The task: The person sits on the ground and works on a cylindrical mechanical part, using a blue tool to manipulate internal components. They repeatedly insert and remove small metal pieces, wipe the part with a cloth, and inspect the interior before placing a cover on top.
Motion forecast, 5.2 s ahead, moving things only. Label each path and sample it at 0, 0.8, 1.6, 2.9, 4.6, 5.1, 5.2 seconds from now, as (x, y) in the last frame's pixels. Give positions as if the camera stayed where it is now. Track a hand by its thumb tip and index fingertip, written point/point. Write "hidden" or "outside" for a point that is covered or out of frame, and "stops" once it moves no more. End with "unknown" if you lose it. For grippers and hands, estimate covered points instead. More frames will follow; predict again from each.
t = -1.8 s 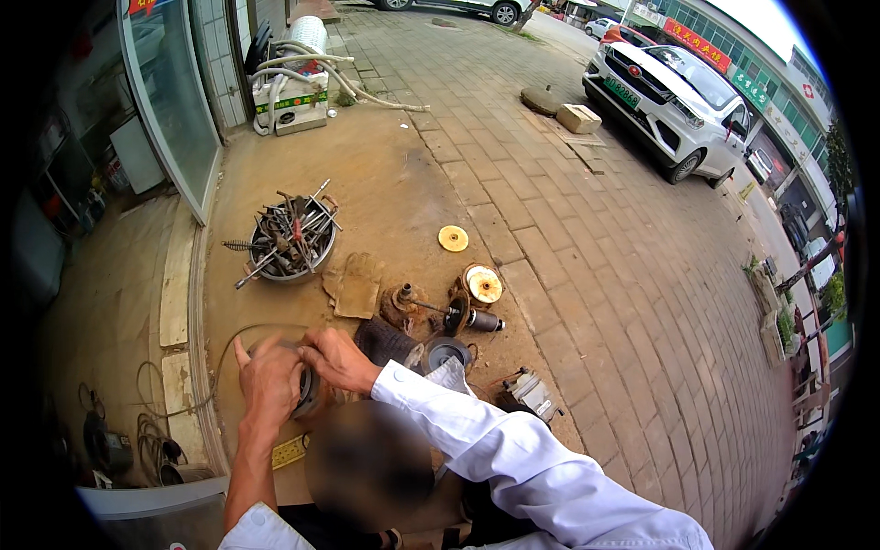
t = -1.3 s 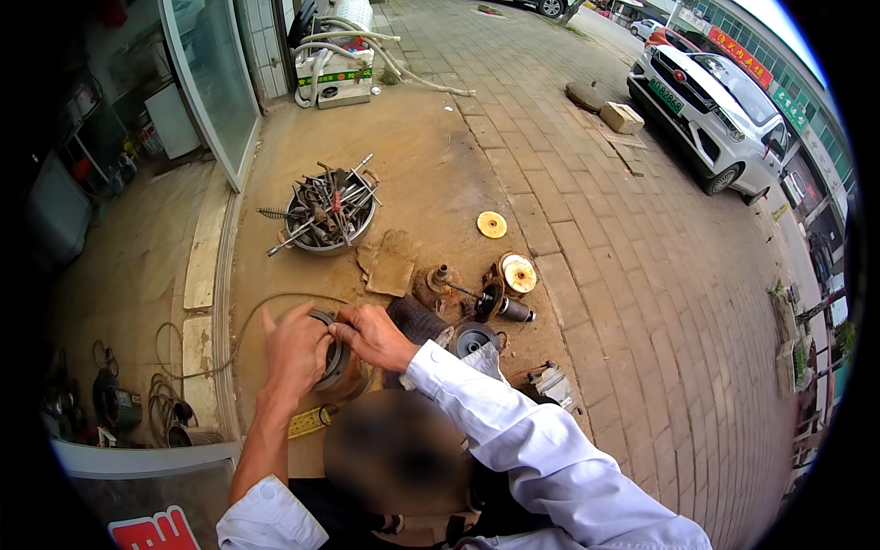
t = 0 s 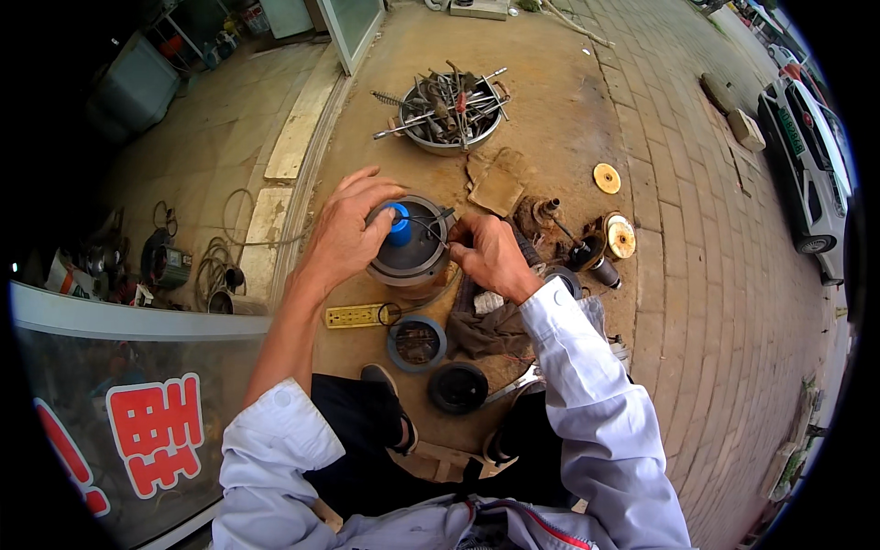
left hand: (396, 215)/(398, 192) (419, 235)/(422, 225) (430, 243)/(434, 233) (435, 247)/(438, 238) (440, 244)/(443, 238) stops

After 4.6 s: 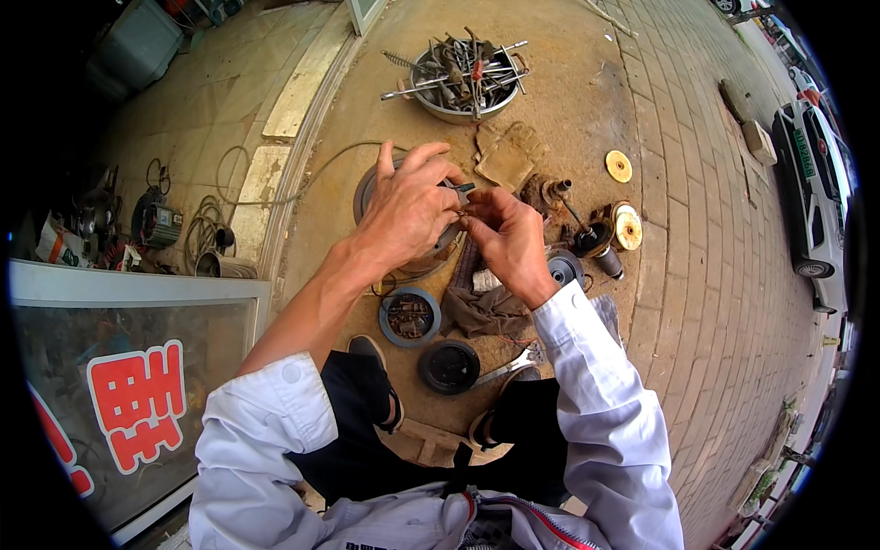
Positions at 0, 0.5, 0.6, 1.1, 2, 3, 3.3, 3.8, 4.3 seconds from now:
right hand: (468, 222)/(474, 207) (467, 219)/(469, 223) (469, 216)/(471, 227) (475, 234)/(468, 213) (467, 219)/(468, 226) (471, 212)/(464, 219) (470, 222)/(473, 216) (466, 266)/(471, 269) (423, 324)/(426, 324)

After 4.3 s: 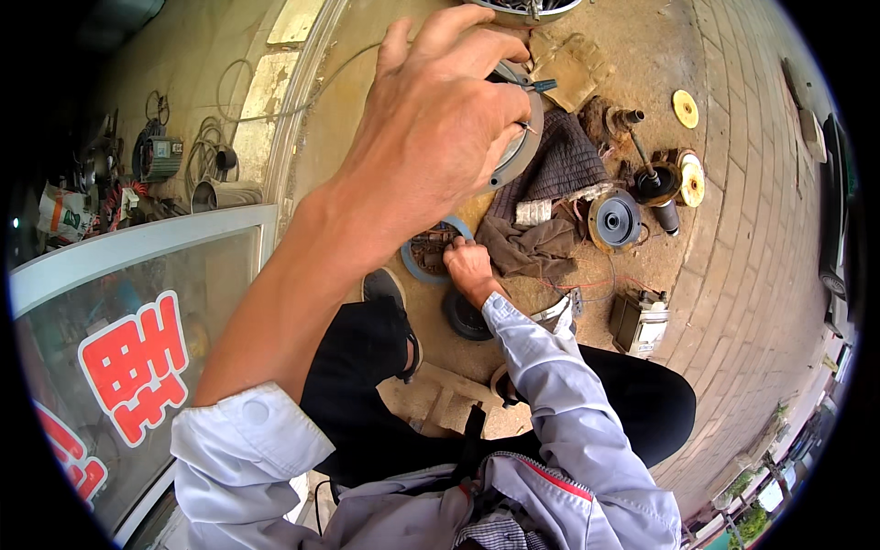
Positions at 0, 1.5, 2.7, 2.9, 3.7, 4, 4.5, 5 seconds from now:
left hand: (505, 128)/(513, 110) (471, 122)/(488, 102) (483, 127)/(507, 97) (490, 125)/(512, 99) (497, 125)/(509, 103) (512, 130)/(518, 121) stops
right hand: (451, 255)/(453, 255) (447, 254)/(448, 254) (472, 245)/(468, 233) (529, 208)/(525, 192) (544, 134)/(545, 125) (540, 138)/(540, 132) (540, 141)/(541, 139) (540, 146)/(544, 127)

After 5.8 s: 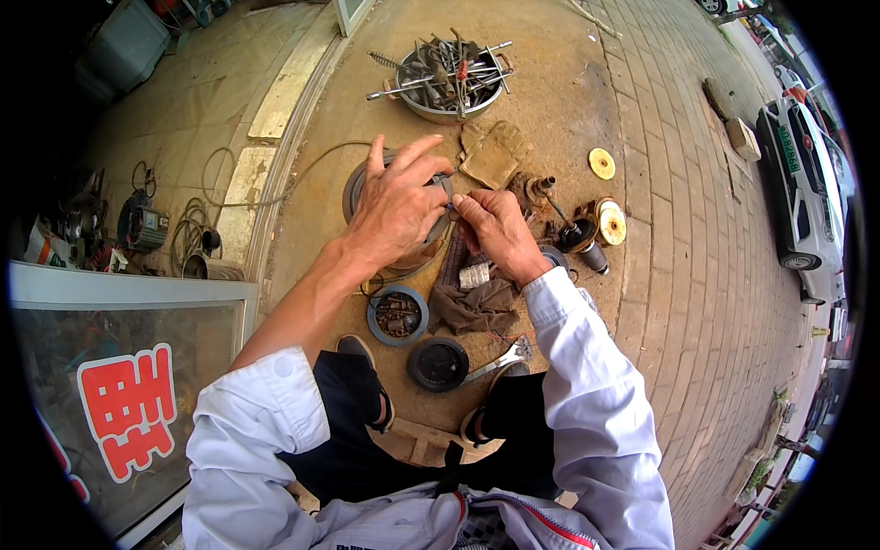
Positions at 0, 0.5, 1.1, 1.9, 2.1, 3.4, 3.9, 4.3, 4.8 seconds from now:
left hand: (437, 209)/(439, 204) (436, 209)/(438, 205) (436, 207)/(439, 204) (434, 206)/(436, 203) (436, 207)/(438, 204) (364, 209)/(403, 183) (374, 183)/(362, 151) (340, 190)/(340, 141) (296, 206)/(302, 172)
right hand: (452, 206)/(454, 220) (451, 195)/(455, 223) (451, 201)/(450, 209) (454, 198)/(456, 220) (454, 199)/(459, 220) (518, 208)/(514, 217) (522, 204)/(518, 216) (499, 293)/(509, 292) (463, 351)/(468, 348)

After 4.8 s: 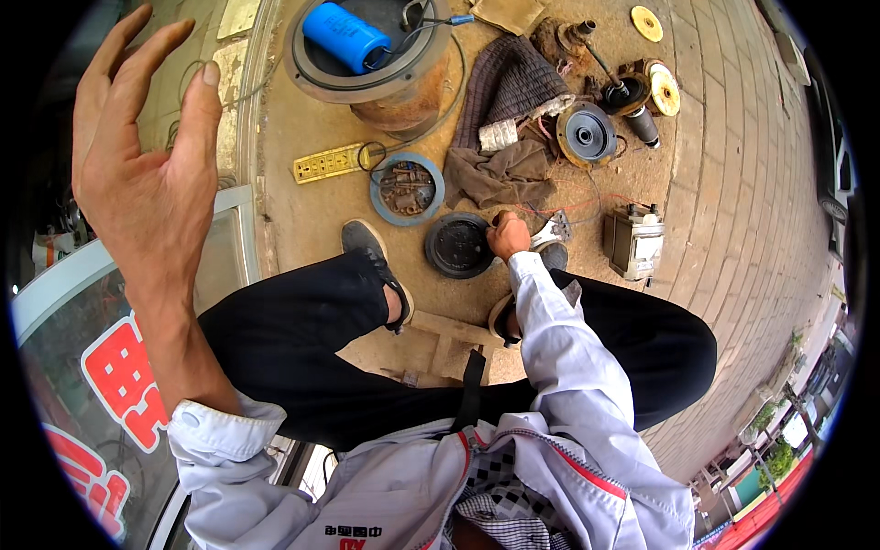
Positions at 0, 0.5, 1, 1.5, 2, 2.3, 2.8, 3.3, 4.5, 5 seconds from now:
round rusty metal cover: (458, 246) (456, 248) (456, 254) (460, 281) (461, 278) (461, 276) outside (614, 307) (518, 5) outside
left hand: (188, 75)/(182, 28) (204, 88)/(200, 34) (209, 96)/(196, 38) (196, 124)/(171, 82) (217, 126)/(192, 81) (238, 113)/(210, 66) (258, 91)/(234, 41) (427, 332)/(450, 201) (88, 90)/(109, 58) (88, 89)/(108, 56)
right hand: (490, 228)/(496, 224) (478, 241)/(489, 231) (448, 279)/(449, 273) (475, 293)/(482, 251) (462, 292)/(448, 265) (467, 293)/(454, 255) (654, 346)/(551, 174) (634, 165)/(550, 97) (646, 4)/outside outside

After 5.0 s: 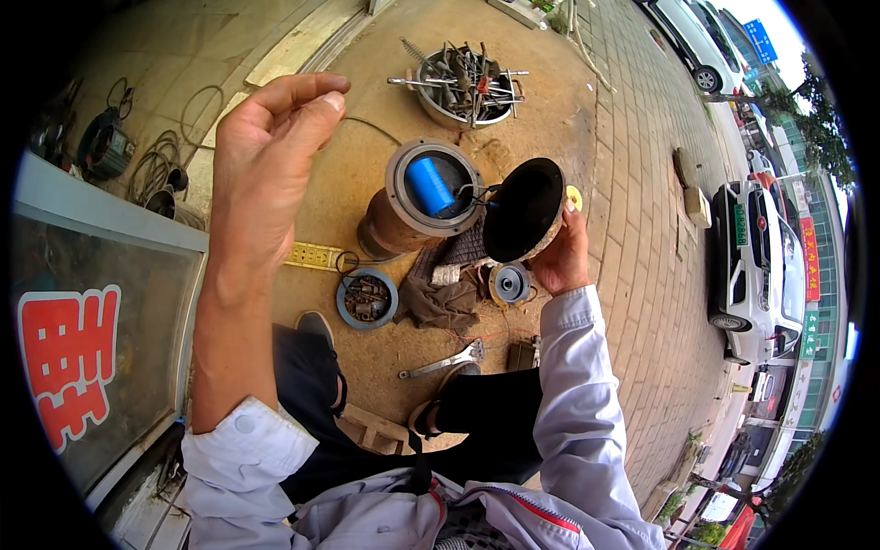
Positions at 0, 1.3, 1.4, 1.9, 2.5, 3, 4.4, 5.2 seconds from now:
round rusty metal cover: (525, 210) (442, 181) (439, 182) (438, 182) (437, 182) (435, 184) (438, 187) (442, 180)
left hand: (336, 99)/(342, 84) (325, 105)/(336, 98) (330, 114)/(337, 96) (330, 114)/(341, 105) (335, 126)/(344, 112) (339, 128)/(345, 114) (343, 135)/(349, 120) (354, 132)/(359, 117)
right hand: (567, 200)/(530, 183) (418, 197)/(462, 141) (419, 200)/(456, 146) (427, 207)/(442, 138) (432, 211)/(441, 135) (428, 215)/(439, 142) (483, 229)/(471, 136) (445, 218)/(448, 129)

